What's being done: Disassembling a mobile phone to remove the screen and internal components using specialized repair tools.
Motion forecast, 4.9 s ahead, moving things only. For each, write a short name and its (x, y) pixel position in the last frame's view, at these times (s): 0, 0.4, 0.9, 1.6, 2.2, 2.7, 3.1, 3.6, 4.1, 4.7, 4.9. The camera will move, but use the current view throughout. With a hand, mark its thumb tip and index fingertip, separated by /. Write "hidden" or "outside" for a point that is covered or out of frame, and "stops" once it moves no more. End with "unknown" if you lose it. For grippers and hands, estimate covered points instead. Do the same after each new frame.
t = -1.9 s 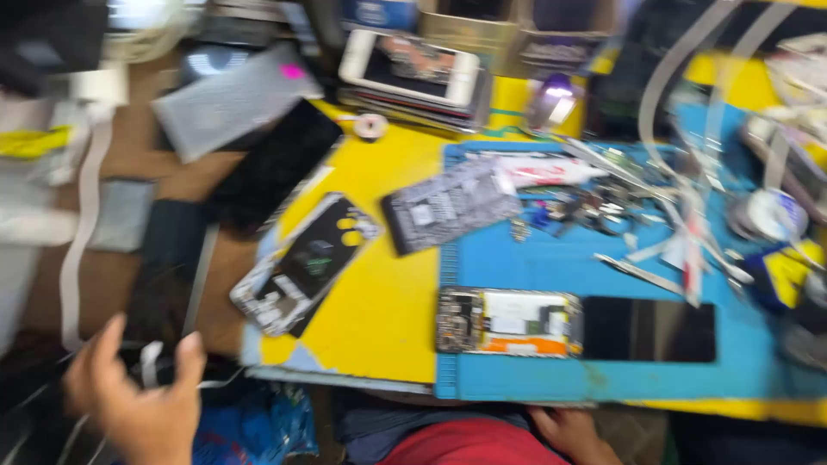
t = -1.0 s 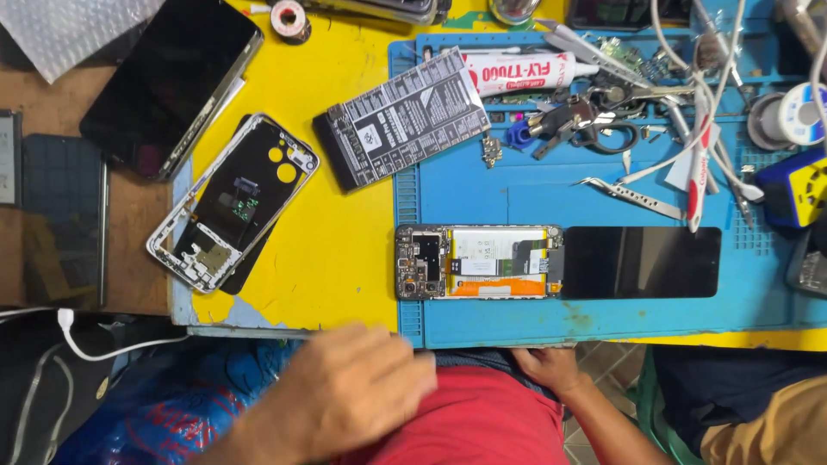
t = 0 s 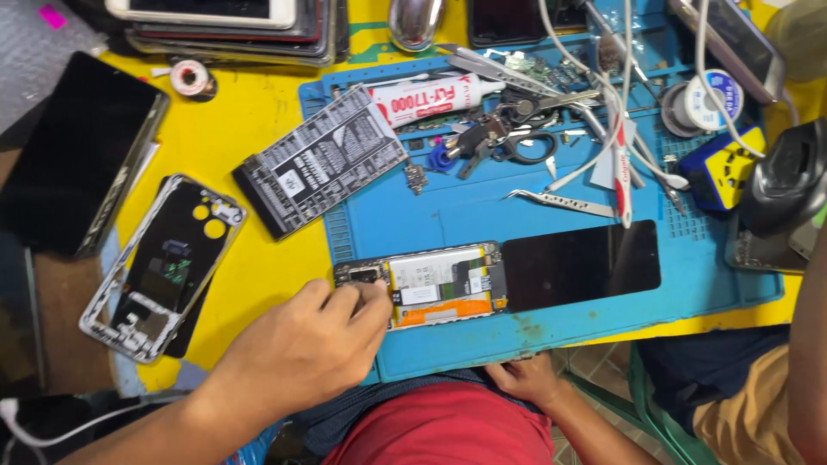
left hand: (370, 313)/(373, 296) (377, 318)/(377, 293) (353, 287)/(351, 310) (366, 289)/(368, 308) (358, 291)/(363, 306) (468, 273)/(476, 282) (456, 278)/(475, 282) (482, 272)/(490, 281) (463, 272)/(473, 277) (360, 304)/(367, 313) (368, 306)/(371, 315)
right hand: (484, 353)/(482, 346) (485, 352)/(487, 348) (486, 353)/(487, 346) (483, 354)/(479, 345) (483, 354)/(483, 346) (486, 352)/(481, 346) (488, 355)/(482, 349) (489, 350)/(490, 352) (705, 131)/(702, 114) (483, 350)/(479, 340) (482, 351)/(481, 338)

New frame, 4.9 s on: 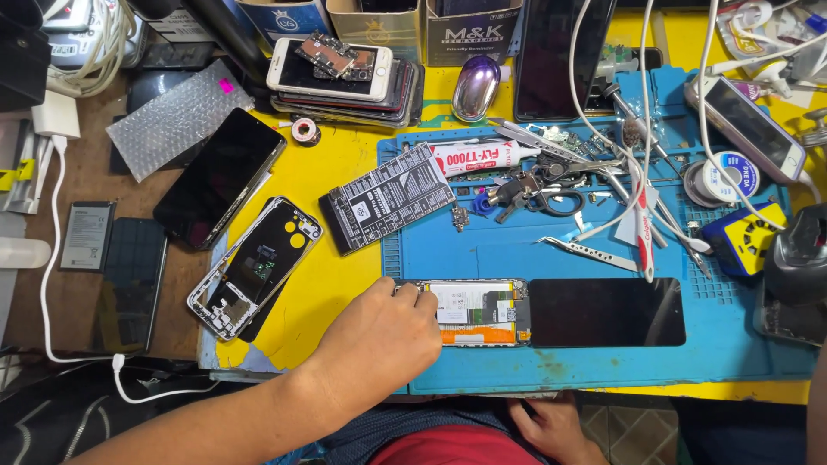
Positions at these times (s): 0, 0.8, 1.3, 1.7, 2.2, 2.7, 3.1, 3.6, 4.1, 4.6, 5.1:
black screen panel with flex cable: (606, 313) (606, 313) (606, 313) (606, 313) (606, 313) (606, 313) (606, 313) (606, 313) (603, 315) (638, 305) (636, 105)
left hand: (412, 325)/(413, 334) (412, 323)/(413, 337) (414, 323)/(415, 337) (415, 323)/(415, 336) (414, 326)/(412, 335) (417, 324)/(413, 336) (420, 324)/(414, 333) (430, 306)/(406, 307) (315, 150)/(314, 156) (277, 138)/(283, 147) (258, 135)/(268, 143)
right hand: (511, 399)/(511, 386) (512, 398)/(509, 393) (510, 398)/(507, 390) (511, 399)/(507, 389) (512, 397)/(507, 387) (511, 399)/(510, 395) (512, 401)/(514, 399) (521, 434)/(514, 423) (580, 361)/(562, 293) (623, 360)/(603, 278) (634, 173)/(588, 79)

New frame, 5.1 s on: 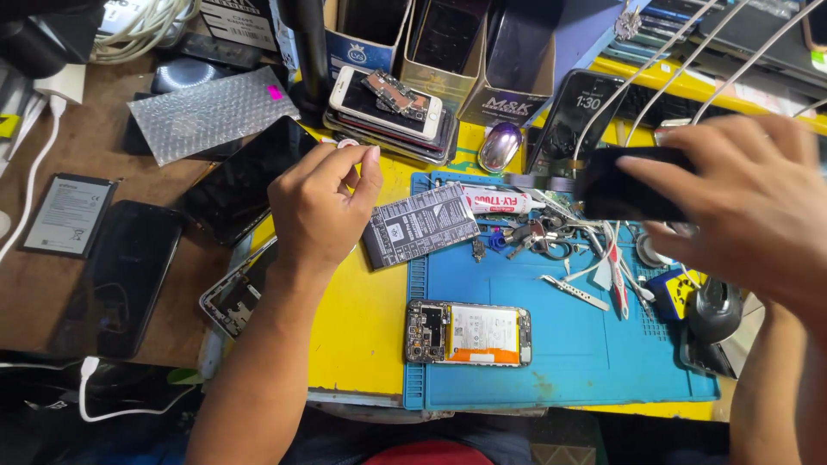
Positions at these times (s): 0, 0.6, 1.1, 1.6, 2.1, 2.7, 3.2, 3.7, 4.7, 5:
opened smartphone body: (468, 335) (468, 335) (468, 335) (463, 334) (467, 335) (466, 335) (466, 328) (472, 336) (445, 335) (454, 333)
black screen panel with flex cable: (640, 183) (418, 211) (437, 208) stops
white phone battery with orange tab: (483, 335) (483, 335) (483, 335) (483, 335) (483, 335) (481, 336) (491, 348) (501, 228) (439, 208) (439, 208)
left hand: (369, 149)/(369, 157) (374, 152)/(371, 156) (460, 327)/(463, 282) (444, 361)/(446, 303) (470, 360)/(473, 299) (465, 350)/(474, 297) (455, 359)/(474, 295) (466, 362)/(464, 283) (449, 369)/(448, 276) (449, 366)/(451, 279)
right hand: (645, 231)/(626, 160) (425, 246)/(404, 195) (491, 362)/(485, 342) (504, 364)/(495, 343) (504, 363)/(500, 327) (495, 363)/(491, 350) (532, 359)/(525, 353) (543, 219)/(547, 222) (457, 342)/(444, 333) (482, 336)/(470, 333)

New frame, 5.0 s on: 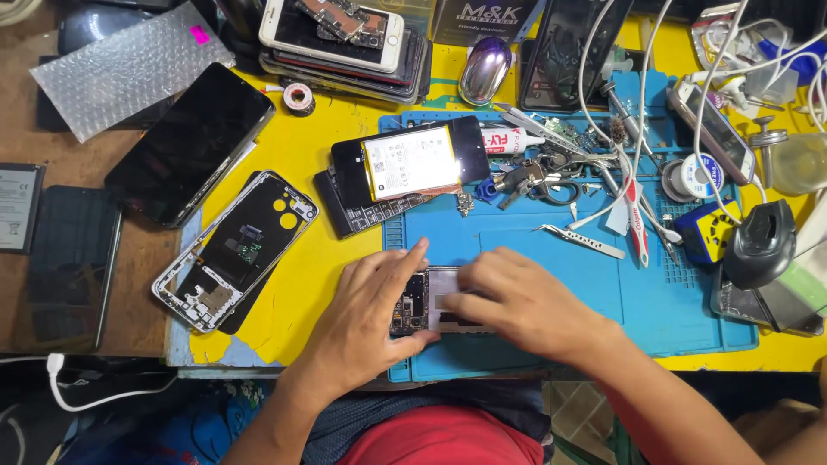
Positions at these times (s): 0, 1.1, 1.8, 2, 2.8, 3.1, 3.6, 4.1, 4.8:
opened smartphone body: (442, 300) (485, 313) (518, 303) (525, 268) (473, 228) (487, 255) (480, 229) (378, 196) (516, 291)
left hand: (435, 338)/(424, 245) (519, 275)/(508, 283) (525, 345)/(542, 262) (536, 312)/(542, 215) (435, 152)/(512, 176) (469, 183)/(534, 202) (426, 147)/(507, 163) (232, 64)/(335, 100) (481, 253)/(500, 291)
right hand: (465, 307)/(453, 304) (550, 326)/(525, 321) (579, 324)/(561, 315) (647, 247)/(648, 241) (640, 124)/(640, 113) (581, 154)/(580, 146) (667, 129)/(658, 129) (478, 269)/(455, 241) (562, 279)/(528, 264)

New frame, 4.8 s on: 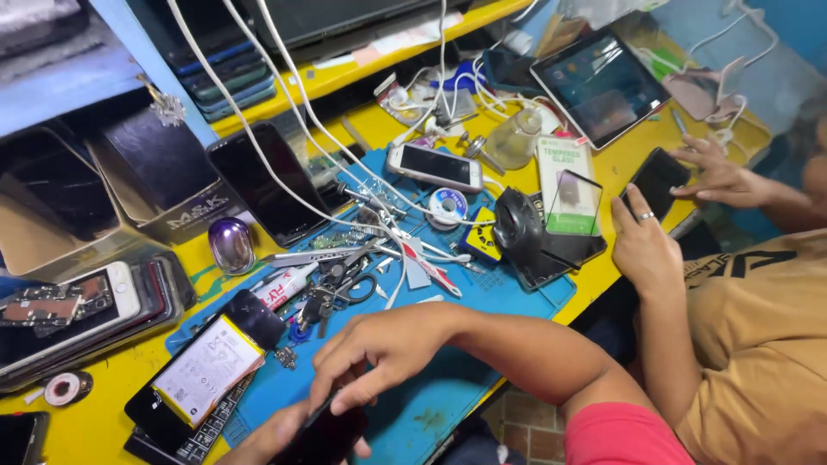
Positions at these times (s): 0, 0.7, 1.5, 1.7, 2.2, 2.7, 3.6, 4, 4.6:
opened smartphone body: (323, 437) (260, 448) outside (293, 462) (297, 441) (315, 442) (312, 444) (315, 442) (320, 431)
thin metal pry tool: hidden hidden (418, 236) (408, 262) (381, 330) (364, 404) (350, 418) (360, 364) (326, 333)
left hand: (296, 408)/(351, 408) (178, 389)/(278, 338) (244, 418)/(329, 361) (255, 417)/(335, 364) (262, 415)/(339, 366) (290, 411)/(364, 381) (285, 406)/(351, 370) (285, 406)/(357, 382) (291, 402)/(359, 398)
right hand: (340, 410)/(313, 413) (422, 229)/(439, 244) (421, 240)/(422, 238) (444, 243)/(451, 230) (374, 358)/(370, 354) (360, 419)/(354, 410) (352, 418)/(342, 420) (323, 411)/(317, 394) (304, 403)/(312, 377)

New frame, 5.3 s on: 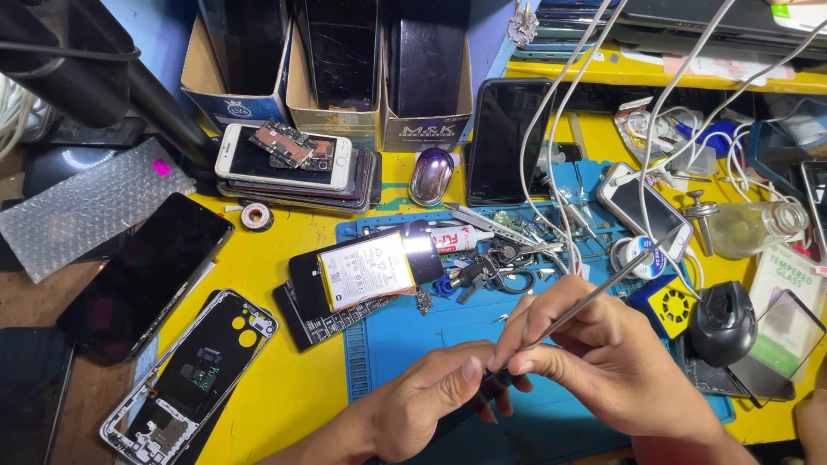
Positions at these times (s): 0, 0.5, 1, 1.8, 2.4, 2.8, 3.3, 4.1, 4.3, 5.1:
opened smartphone body: (476, 400) (468, 396) (448, 435) (451, 423) (452, 426) (457, 425) (468, 419) (478, 442) (469, 440) (444, 441)
thin metal pry tool: (584, 305) (627, 365) (614, 388) (606, 391) (610, 379) (626, 376) (636, 372) (644, 406) (633, 409) outside
left hand: (477, 358)/(522, 390) (498, 405)/(532, 373) (474, 431)/(477, 429) (462, 435)/(468, 431) (458, 435)/(479, 424) (450, 441)/(494, 419) (465, 420)/(507, 412) (494, 454)/(495, 434) (482, 451)/(486, 430) (452, 445)/(465, 420)
right hand: (522, 362)/(540, 337) (540, 410)/(560, 392) (522, 435)/(544, 414) (513, 438)/(532, 421) (528, 424)/(551, 408) (544, 421)/(571, 401) (553, 419)/(582, 398) (544, 458)/(569, 437) (532, 454)/(557, 435) outside/(542, 458)

